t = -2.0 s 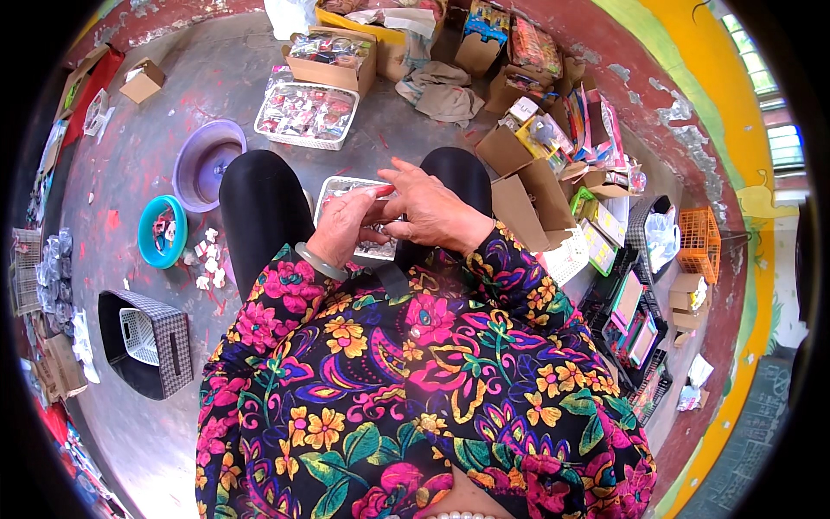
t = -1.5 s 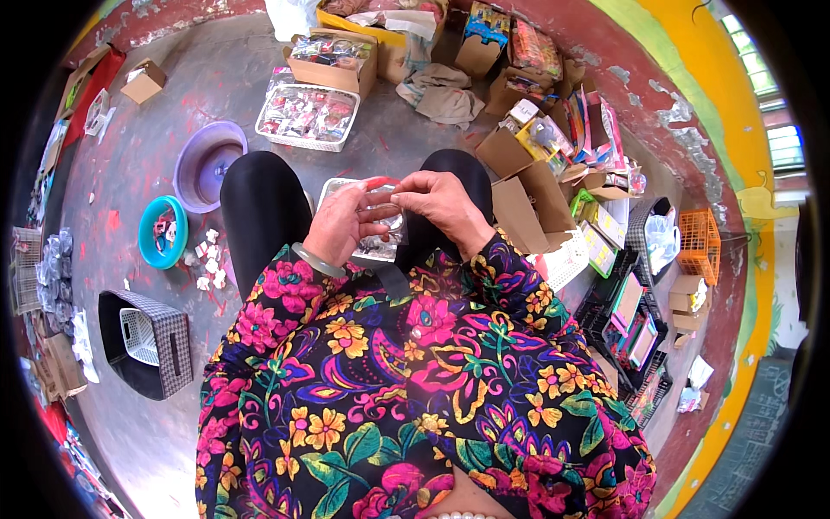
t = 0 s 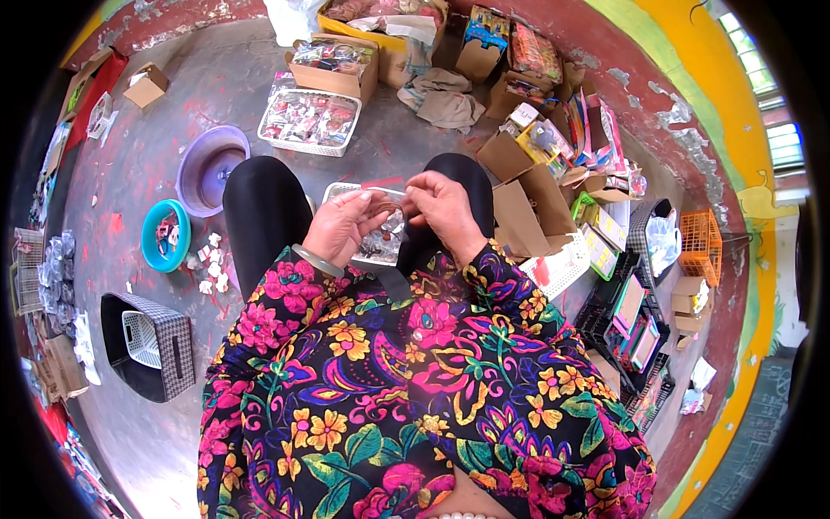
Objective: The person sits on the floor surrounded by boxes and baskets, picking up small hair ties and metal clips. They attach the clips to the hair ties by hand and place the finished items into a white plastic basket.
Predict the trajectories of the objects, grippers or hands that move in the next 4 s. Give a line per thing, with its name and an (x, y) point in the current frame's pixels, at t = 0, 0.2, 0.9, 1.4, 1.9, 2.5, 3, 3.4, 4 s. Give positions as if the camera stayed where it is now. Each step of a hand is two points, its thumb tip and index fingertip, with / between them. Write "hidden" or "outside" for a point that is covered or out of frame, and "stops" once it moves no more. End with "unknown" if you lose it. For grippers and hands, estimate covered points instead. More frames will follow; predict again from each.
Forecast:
thin red peel-off strip: (383, 182) (376, 185) hidden hidden (467, 196) hidden hidden hidden hidden
left hand: (364, 195)/(380, 193) (366, 196)/(381, 195) (384, 214)/(390, 206) (383, 209)/(391, 197) (372, 206)/(389, 204) (359, 201)/(376, 197) unknown
right hand: (410, 187)/(406, 188) (401, 191)/(398, 184) (390, 214)/(392, 212) (399, 198)/(396, 198) (486, 187)/(484, 185) (570, 294)/(568, 295) (544, 321)/(543, 322) (544, 326)/(544, 322) (571, 323)/(557, 323)

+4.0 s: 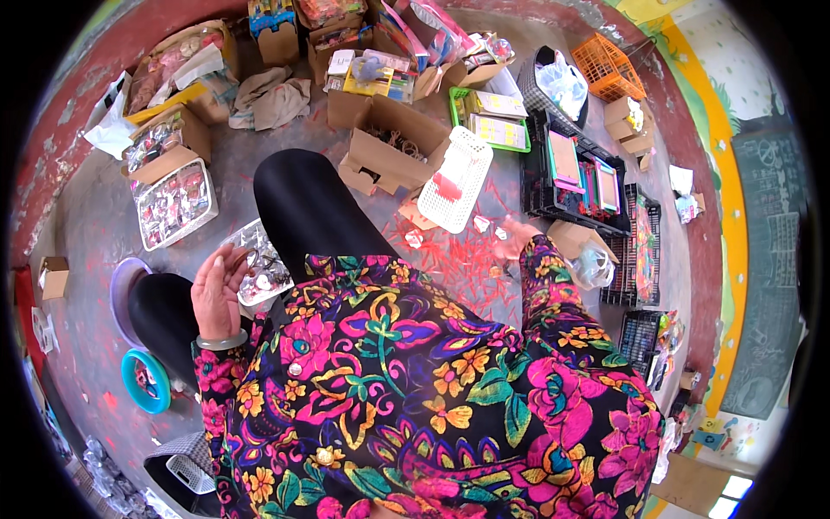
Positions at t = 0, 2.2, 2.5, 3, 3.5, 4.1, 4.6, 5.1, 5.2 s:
small clear plastic bag: (239, 263) (265, 263) (267, 263) (260, 259) (261, 260) (234, 250) (230, 252) (276, 239) (280, 239)
brown ring hair tie: (239, 265) (267, 265) (269, 263) (263, 260) (259, 260) (244, 256) (231, 252) (277, 238) (282, 239)
left hand: (215, 260)/(228, 246) (232, 258)/(241, 245) (230, 263)/(238, 248) (232, 260)/(234, 245) (236, 259)/(239, 250) (223, 260)/(223, 249) (202, 261)/(205, 249) (266, 240)/(267, 239) (270, 258)/(269, 257)
right hand: (511, 214)/(500, 222) (259, 241)/(252, 239) (261, 237)/(257, 239) (259, 226)/(252, 226) (251, 246)/(250, 246) (232, 249)/(227, 246) (226, 235)/(221, 231) (286, 190)/(280, 189) (285, 191)/(279, 190)

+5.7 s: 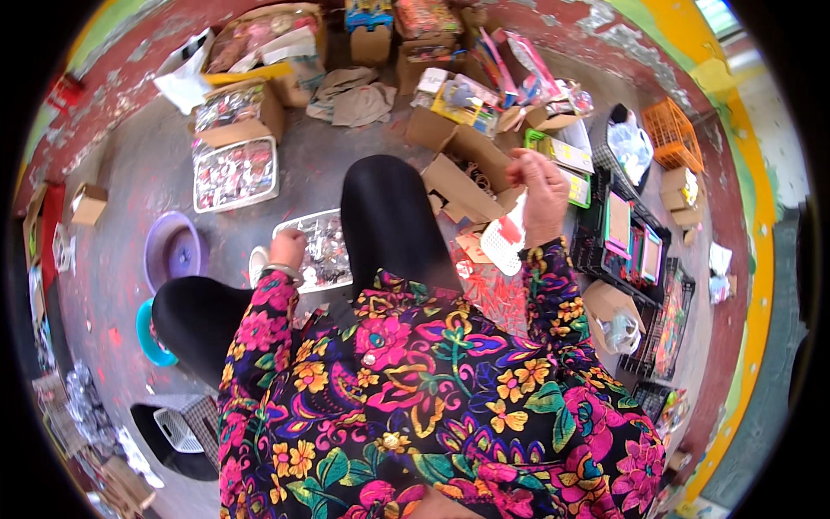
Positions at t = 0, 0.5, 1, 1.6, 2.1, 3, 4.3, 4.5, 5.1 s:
small clear plastic bag with red strip: hidden hidden hidden hidden hidden hidden (546, 204) (506, 189) (328, 269)
left hand: (301, 236)/(301, 236) (299, 252)/(304, 266) (312, 253)/(314, 264) (316, 253)/(315, 263) (316, 255)/(315, 264) (316, 255)/(313, 264) (320, 254)/(316, 264) (325, 259)/(324, 261) (328, 279)/(326, 258)
right hand: (528, 157)/(516, 151) (527, 173)/(524, 169) (523, 229)/(520, 227) (507, 228)/(508, 228) (510, 230)/(509, 229) (510, 224)/(510, 225) (552, 199)/(550, 196) (514, 181)/(509, 172) (330, 269)/(323, 264)

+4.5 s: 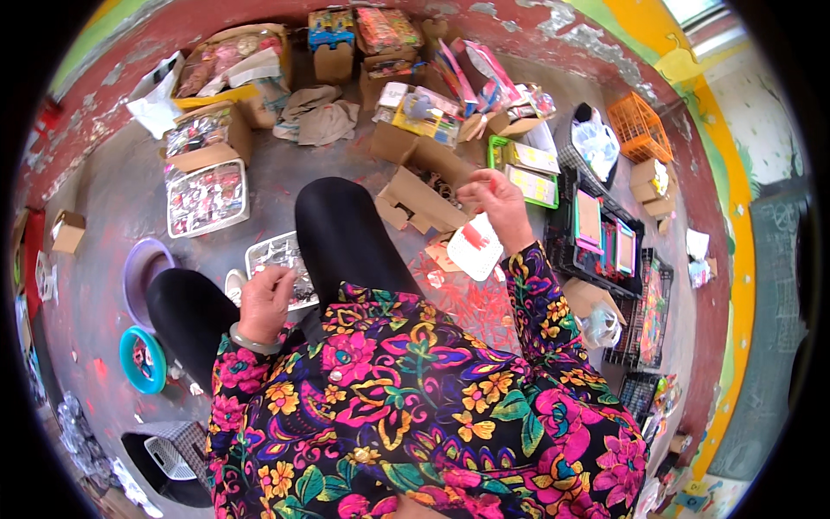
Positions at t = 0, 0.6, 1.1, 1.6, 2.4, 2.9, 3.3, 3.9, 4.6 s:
small clear plastic bag with red strip: (467, 195) (296, 285) (297, 276) (306, 282) (286, 268) (287, 266) (291, 264) (269, 280) (268, 270)
left hand: (294, 276)/(293, 278) (297, 295)/(294, 275) (287, 286)/(303, 281) (294, 289)/(308, 276) (285, 278)/(290, 256) (287, 279)/(292, 254) (285, 278)/(289, 252) (278, 277)/(271, 262) (265, 271)/(273, 265)
right hand: (474, 186)/(468, 178) (296, 284)/(290, 280) (306, 263)/(309, 272) (314, 282)/(300, 252) (299, 273)/(291, 267) (298, 277)/(293, 270) (301, 279)/(298, 273) (292, 287)/(274, 279) (449, 169)/(445, 169)

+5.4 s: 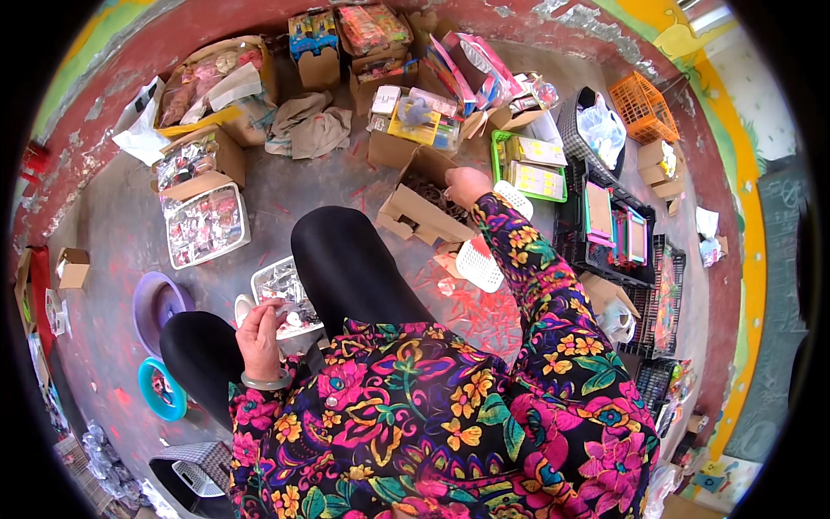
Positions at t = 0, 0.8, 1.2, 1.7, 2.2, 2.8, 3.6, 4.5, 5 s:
beige hair tie with bow and beads: (449, 195) (458, 171) (407, 206) (310, 273) (279, 306) (279, 313) (290, 297) (285, 301) (294, 302)
left hand: (267, 308)/(276, 302) (266, 309)/(275, 303) (270, 309)/(279, 302) (272, 307)/(282, 299) (282, 307)/(288, 296) (278, 309)/(289, 293) (278, 308)/(287, 290) (288, 311)/(291, 291) (279, 308)/(295, 297)
right hand: (452, 187)/(453, 187) (468, 166)/(462, 168) (417, 203)/(422, 195) (322, 268)/(307, 252) (280, 312)/(273, 302) (288, 310)/(284, 308) (285, 301)/(284, 291) (289, 307)/(278, 294) (296, 299)/(293, 294)

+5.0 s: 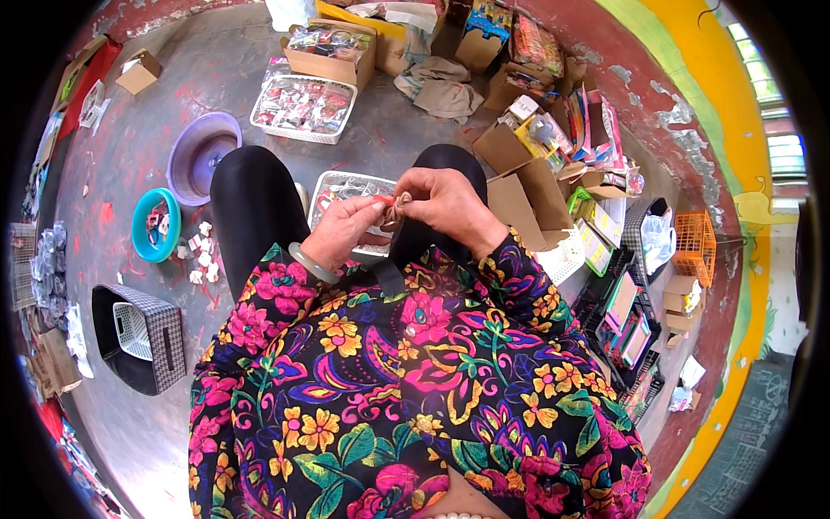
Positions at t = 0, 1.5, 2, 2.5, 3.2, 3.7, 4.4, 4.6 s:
small clear plastic bag with red strip: (386, 215) (378, 205) (375, 206) (383, 223) (378, 220) (377, 208) (389, 206) (399, 185)
beige hair tie with bow and beads: (396, 208) (385, 197) (380, 206) (384, 224) (378, 226) (378, 209) (388, 202) (396, 185)
left hand: (379, 203)/(395, 205) (369, 196)/(382, 185) (366, 192)/(383, 188) (380, 203)/(396, 203) (374, 199)/(393, 199) (364, 187)/(384, 181) (374, 196)/(385, 195) (380, 203)/(391, 198)
right hand: (403, 206)/(401, 200) (388, 204)/(403, 193) (401, 201)/(398, 193) (407, 209)/(398, 208) (401, 213)/(387, 206) (391, 202)/(392, 193) (398, 180)/(398, 189) (414, 165)/(410, 170)

